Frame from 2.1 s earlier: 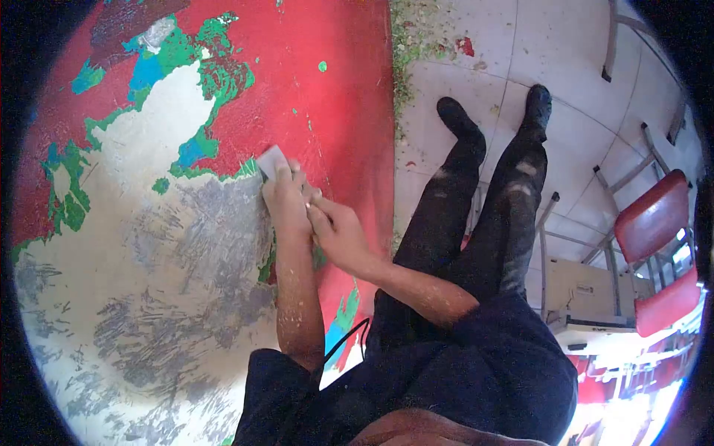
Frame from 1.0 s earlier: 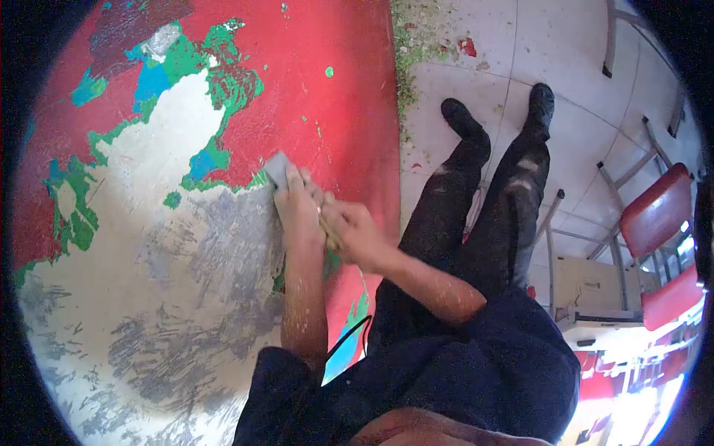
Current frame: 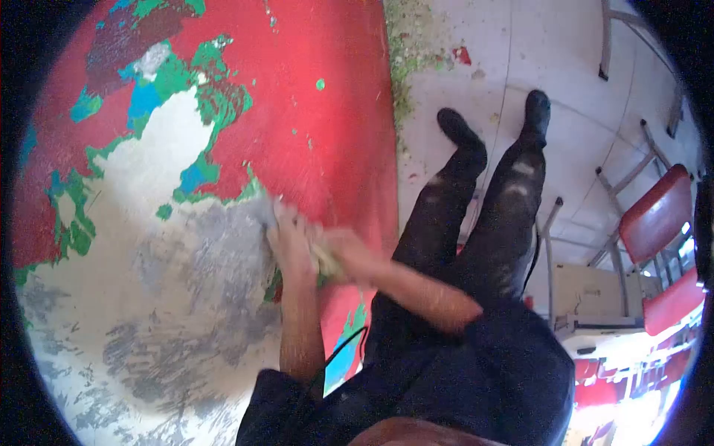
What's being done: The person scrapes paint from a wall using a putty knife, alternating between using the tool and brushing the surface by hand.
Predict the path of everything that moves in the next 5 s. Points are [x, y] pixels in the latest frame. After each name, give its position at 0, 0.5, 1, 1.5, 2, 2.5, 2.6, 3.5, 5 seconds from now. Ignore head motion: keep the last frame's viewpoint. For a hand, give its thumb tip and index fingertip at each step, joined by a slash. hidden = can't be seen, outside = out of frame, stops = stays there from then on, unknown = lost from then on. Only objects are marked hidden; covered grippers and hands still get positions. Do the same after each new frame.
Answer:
metal putty knife with pale handle: [299, 232] [401, 200] [522, 256] [487, 239] [488, 237] [513, 219] [516, 214] hidden hidden
red chair with metal legs: hidden hidden [509, 300] [475, 277] [485, 270] [510, 267] [516, 260] [515, 152] [451, 232]
left hand: [283, 202]/[296, 212] [281, 219]/[242, 191] [365, 228]/[360, 213] [363, 212]/[359, 203] [363, 206]/[357, 200] [358, 206]/[354, 205] [357, 208]/[352, 208] [268, 108]/[256, 82] [469, 179]/[466, 179]
right hand: [322, 229]/[319, 250] [428, 218]/[401, 216] [520, 266]/[524, 265] [489, 248]/[490, 246] [483, 238]/[485, 241] [515, 227]/[517, 226] [520, 223]/[521, 222] [552, 158]/[554, 160] [581, 155]/[584, 154]

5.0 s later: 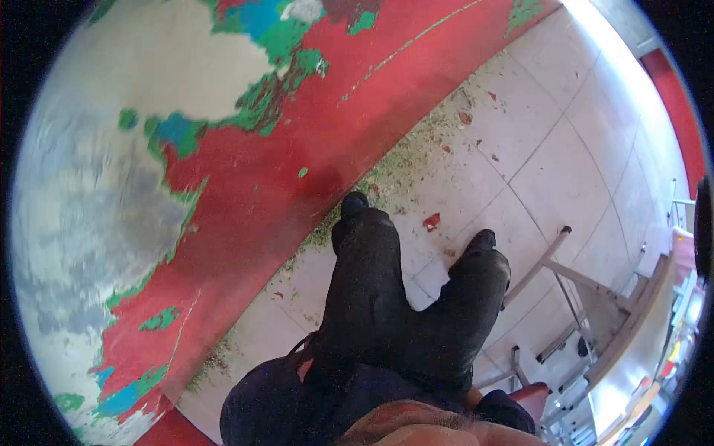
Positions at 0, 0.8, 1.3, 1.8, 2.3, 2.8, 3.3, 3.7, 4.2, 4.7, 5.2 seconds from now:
metal putty knife with pale handle: hidden [528, 302] [269, 279] [232, 229] [247, 227] [246, 230] [249, 226] [246, 230] [219, 230] [229, 231] [222, 228]
left hand: [336, 332]/[332, 329] [294, 274]/[293, 262] [237, 268]/[283, 239] [217, 213]/[243, 225] [235, 205]/[256, 229] [232, 197]/[255, 217] [232, 194]/[257, 219] [232, 207]/[255, 229] [211, 212]/[233, 233] [214, 209]/[236, 228] [210, 202]/[230, 228]
right hand: [445, 357]/[447, 357] [519, 302]/[524, 303] [294, 298]/[279, 274] [251, 249]/[248, 243] [264, 248]/[265, 245] [256, 253]/[255, 238] [262, 247]/[261, 226] [264, 255]/[263, 251] [245, 260]/[243, 255] [249, 257]/[246, 253] [244, 250]/[242, 246]

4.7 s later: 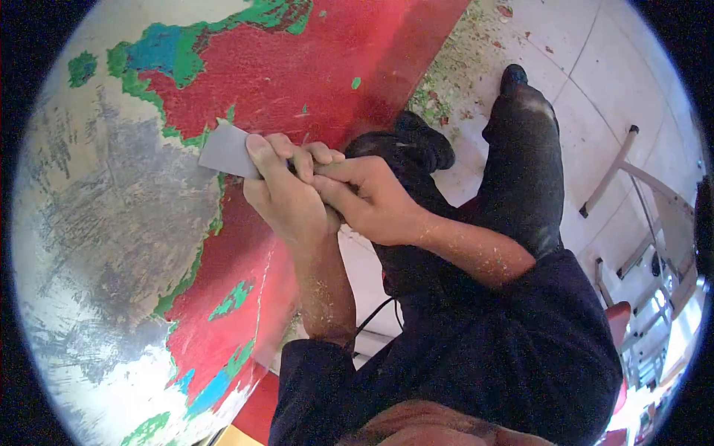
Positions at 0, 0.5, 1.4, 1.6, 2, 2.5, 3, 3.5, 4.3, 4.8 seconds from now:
metal putty knife with pale handle: [281, 165] [270, 163] [289, 180] [266, 149] [323, 203] [532, 179] [489, 180] [376, 143] [292, 149] [308, 152]
left hand: [252, 142]/[290, 158] [242, 133]/[282, 158] [251, 149]/[290, 168] [241, 125]/[279, 152] [261, 203]/[269, 181] [290, 145]/[228, 97] [133, 230]/[53, 252] [276, 97]/[394, 39] [238, 128]/[288, 112] [253, 134]/[300, 122]
right hand: [320, 192]/[314, 189] [310, 184]/[305, 181] [321, 199]/[319, 197] [306, 187]/[305, 183] [362, 213]/[343, 211] [543, 196]/[521, 194] [497, 192]/[482, 191] [417, 196]/[402, 132] [333, 171]/[315, 152] [349, 177]/[338, 167]

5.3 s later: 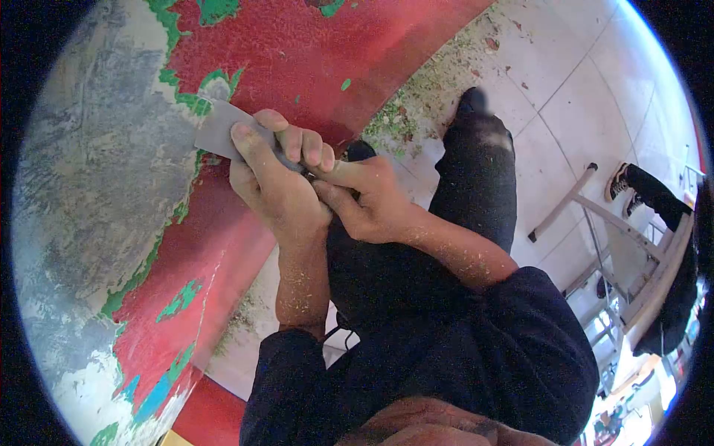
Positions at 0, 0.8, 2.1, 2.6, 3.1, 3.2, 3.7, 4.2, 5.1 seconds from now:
metal putty knife with pale handle: [284, 159] [285, 164] [341, 198] [322, 144] [272, 146] [275, 149] [271, 170] [269, 164] [280, 140]
left hand: [231, 128]/[281, 124] [232, 112]/[279, 121] [158, 276]/[131, 245] [284, 155]/[314, 120] [226, 99]/[275, 96] [223, 106]/[269, 105] [218, 109]/[258, 112] [219, 105]/[261, 113] [244, 84]/[289, 106]
right hand: [320, 190]/[315, 183] [314, 189]/[309, 184] [369, 241]/[354, 176] [348, 176]/[341, 124] [318, 181]/[307, 164] [313, 183]/[304, 169] [308, 200]/[298, 186] [301, 199]/[288, 182] [309, 193]/[304, 180]

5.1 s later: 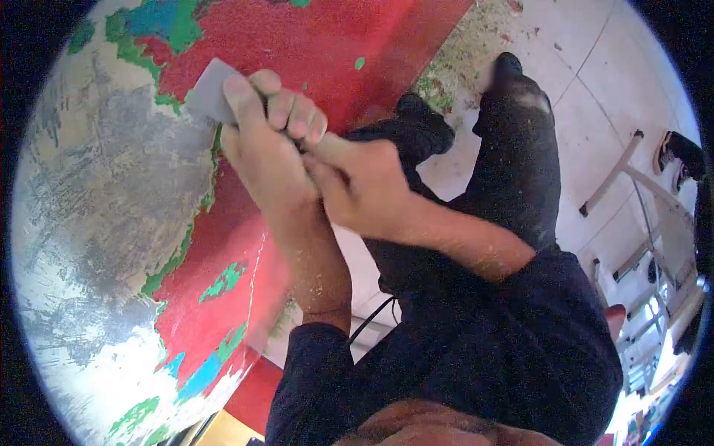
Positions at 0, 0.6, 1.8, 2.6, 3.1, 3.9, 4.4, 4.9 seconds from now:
metal putty knife with pale handle: [273, 128] [286, 143] [290, 120] [286, 127] [283, 124] [264, 158] [278, 161] [268, 154]
left hand: [227, 89]/[274, 97] [234, 86]/[275, 102] [249, 76]/[295, 93] [246, 63]/[284, 88] [234, 58]/[272, 90] [195, 96]/[235, 117] [222, 93]/[256, 119] [225, 89]/[260, 109]
right hand: [313, 173]/[307, 161] [314, 172]/[306, 161] [326, 163]/[313, 138] [321, 156]/[308, 141] [307, 156]/[287, 129] [291, 176]/[279, 168] [306, 184]/[294, 169] [300, 180]/[286, 164]

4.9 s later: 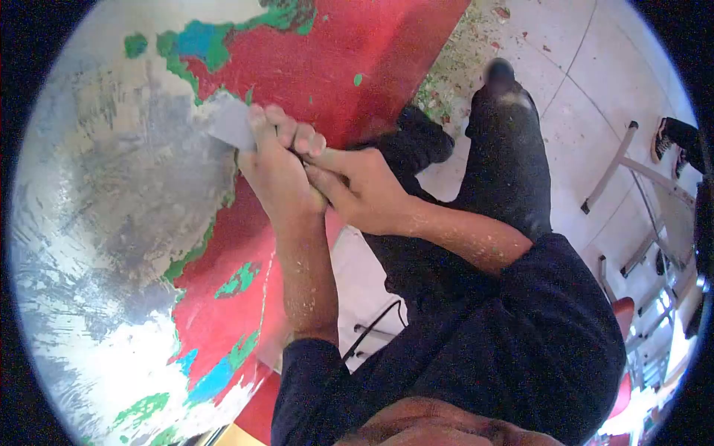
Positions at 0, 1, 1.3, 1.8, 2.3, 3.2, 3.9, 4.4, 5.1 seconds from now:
metal putty knife with pale handle: [283, 152] [268, 145] [282, 144] [162, 38] [448, 86] [427, 144] [439, 117] [436, 127] [424, 131]
left hand: [249, 101]/[277, 116] [221, 91]/[252, 109] [240, 89]/[269, 107] unknown
right hand: [309, 172]/[297, 161] [289, 163]/[276, 149] [302, 162]/[285, 139] [230, 55]/[197, 20] [448, 90]/[442, 73] [428, 149]/[418, 137] [437, 124]/[434, 112] [436, 135]/[431, 120] [425, 140]/[416, 126]

